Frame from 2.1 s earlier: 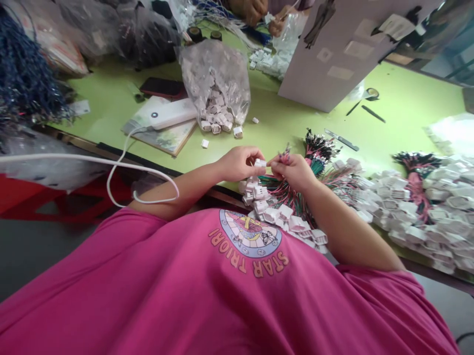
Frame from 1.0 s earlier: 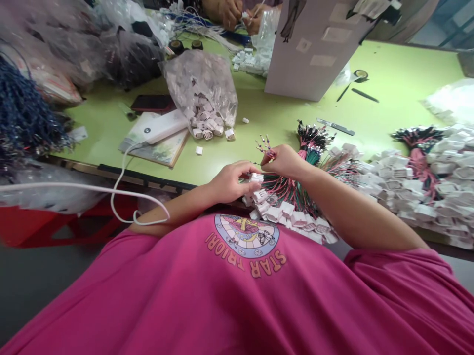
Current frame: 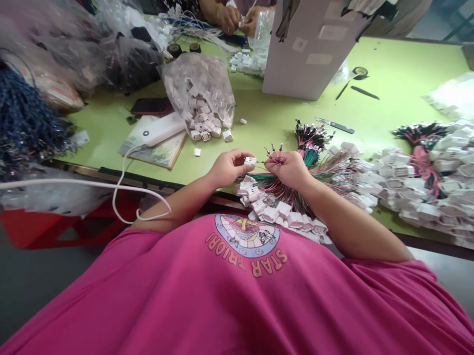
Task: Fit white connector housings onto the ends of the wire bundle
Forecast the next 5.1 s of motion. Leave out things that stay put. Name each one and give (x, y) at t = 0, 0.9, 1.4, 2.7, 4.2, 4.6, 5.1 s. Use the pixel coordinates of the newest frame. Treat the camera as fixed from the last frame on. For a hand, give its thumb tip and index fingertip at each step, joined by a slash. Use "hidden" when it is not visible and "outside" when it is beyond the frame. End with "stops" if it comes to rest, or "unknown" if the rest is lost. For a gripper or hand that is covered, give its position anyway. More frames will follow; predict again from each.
white connector housing: (250, 162) (285, 210) hidden hidden hidden hidden hidden
white connector housing: (227, 135) (227, 135) (227, 131) (246, 159) (246, 158) (250, 160) (248, 187)
left hand: (257, 169)/(254, 159) (274, 231)/(287, 214) (230, 144)/(234, 136) (247, 155)/(249, 155) (255, 161)/(253, 160) (258, 165)/(255, 161) (253, 195)/(252, 185)
right hand: (268, 164)/(270, 169) (261, 167)/(260, 164) (259, 165)/(261, 166) (262, 161)/(268, 167) (261, 165)/(261, 168) (258, 163)/(264, 169) (256, 176)/(254, 179)

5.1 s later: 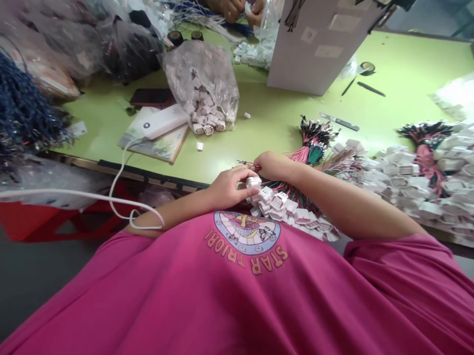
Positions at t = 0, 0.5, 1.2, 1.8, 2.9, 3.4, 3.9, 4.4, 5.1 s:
white connector housing: (254, 182) (254, 159) (257, 159) (263, 164) hidden hidden hidden hidden hidden
white connector housing: hidden hidden hidden hidden hidden (244, 155) (250, 155) (254, 160) (253, 178)
left hand: (259, 191)/(257, 180) (260, 166)/(259, 157) (262, 163)/(262, 157) (269, 170)/(269, 165) (216, 128)/(220, 125) (249, 146)/(252, 152) (257, 161)/(256, 153) (262, 170)/(257, 157) (257, 187)/(257, 176)
right hand: (260, 172)/(258, 175) (269, 162)/(267, 162) (277, 159)/(278, 166) (271, 167)/(276, 173) (270, 163)/(270, 163) (267, 160)/(267, 165) (270, 162)/(265, 165) (268, 164)/(267, 169) (261, 170)/(259, 173)

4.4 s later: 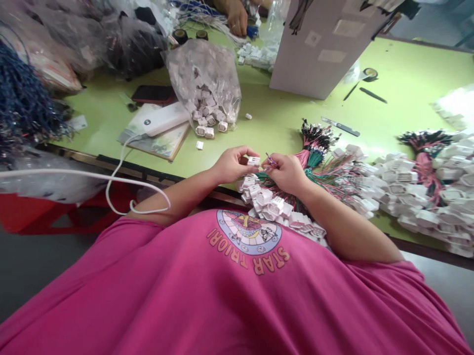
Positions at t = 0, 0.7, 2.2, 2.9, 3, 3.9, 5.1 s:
white connector housing: (253, 162) (252, 179) (257, 164) (258, 164) (256, 163) (258, 162) (267, 194)
left hand: (260, 172)/(257, 159) (255, 189)/(255, 177) (266, 170)/(264, 165) (264, 168)/(264, 166) (264, 167)/(263, 165) (266, 167)/(263, 162) (254, 218)/(273, 189)
right hand: (267, 166)/(265, 170) (260, 171)/(257, 174) (272, 169)/(270, 173) (272, 172)/(275, 176) (272, 171)/(278, 175) (272, 167)/(267, 171) (264, 174)/(263, 173)

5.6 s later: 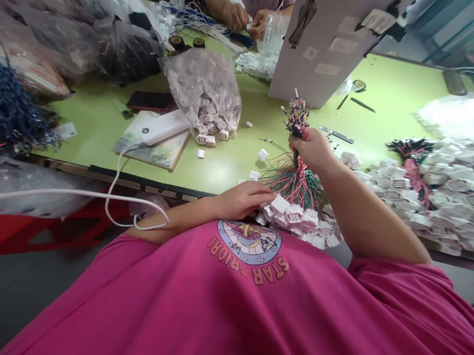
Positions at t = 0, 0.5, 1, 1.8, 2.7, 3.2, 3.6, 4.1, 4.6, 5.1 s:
pink, green and black wire bundle with white connectors: (298, 180) (285, 158) (280, 175) (282, 176) (280, 176) (281, 179) (282, 179) (285, 182) (286, 177) (284, 181)
white connector housing: hidden hidden hidden (248, 151) (253, 150) (257, 151) (257, 152) (259, 178) (255, 163) (254, 155)
left hand: (261, 207)/(278, 200) (246, 173)/(262, 165) (224, 139)/(226, 129) (252, 155)/(249, 145) (259, 153)/(256, 144) (266, 153)/(259, 149) (264, 157)/(260, 148) (263, 185)/(264, 175) (261, 170)/(260, 160) (261, 159)/(256, 150)
right hand: (289, 143)/(293, 149) (277, 125)/(278, 130) (263, 154)/(261, 148) (269, 152)/(265, 150) (268, 153)/(272, 158) (270, 154)/(272, 161) (266, 157)/(270, 161) (259, 157)/(257, 159) (267, 150)/(267, 153) (269, 154)/(270, 158)

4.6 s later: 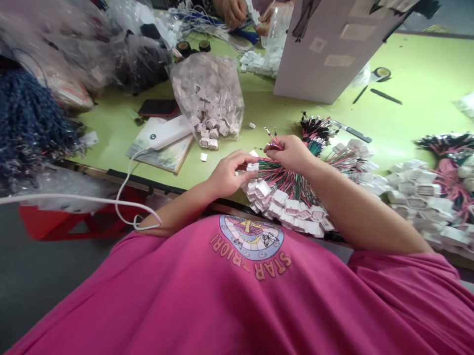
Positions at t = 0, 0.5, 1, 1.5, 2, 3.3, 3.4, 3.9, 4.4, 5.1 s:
white connector housing: (253, 168) (252, 158) (255, 162) (265, 176) hidden hidden hidden hidden hidden hidden
white connector housing: hidden hidden hidden hidden (215, 145) (254, 155) (254, 156) (258, 157) (256, 176) (256, 155)
left hand: (258, 175)/(259, 163) (259, 163)/(255, 153) (263, 168)/(260, 157) (267, 184)/(269, 173) (221, 151)/(225, 140) (262, 161)/(256, 152) (264, 165)/(256, 154) (266, 165)/(260, 156) (261, 183)/(258, 174) (263, 161)/(260, 152)
right hand: (266, 154)/(267, 156) (268, 158)/(270, 161) (265, 161)/(269, 167) (269, 153)/(269, 154) (267, 162)/(264, 162) (269, 160)/(273, 164) (268, 161)/(272, 165) (267, 160)/(270, 166) (260, 164)/(258, 165) (270, 156)/(269, 158)

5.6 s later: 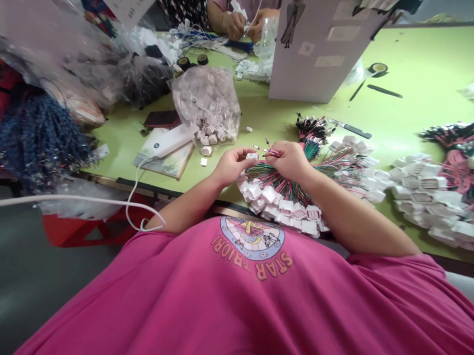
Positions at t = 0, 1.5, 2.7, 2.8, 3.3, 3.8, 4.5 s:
white connector housing: (252, 157) (273, 191) hidden hidden hidden hidden hidden
white connector housing: hidden hidden (242, 152) (242, 154) (244, 156) (251, 160) (242, 181)
left hand: (259, 162)/(257, 155) (275, 205)/(280, 186) (246, 159)/(249, 147) (247, 159)/(247, 150) (251, 164)/(246, 153) (259, 168)/(253, 158) (246, 188)/(244, 179)
right hand: (268, 157)/(272, 163) (255, 170)/(257, 171) (264, 156)/(259, 160) (260, 157)/(258, 161) (262, 161)/(262, 166) (257, 163)/(262, 169) (255, 167)/(256, 171)

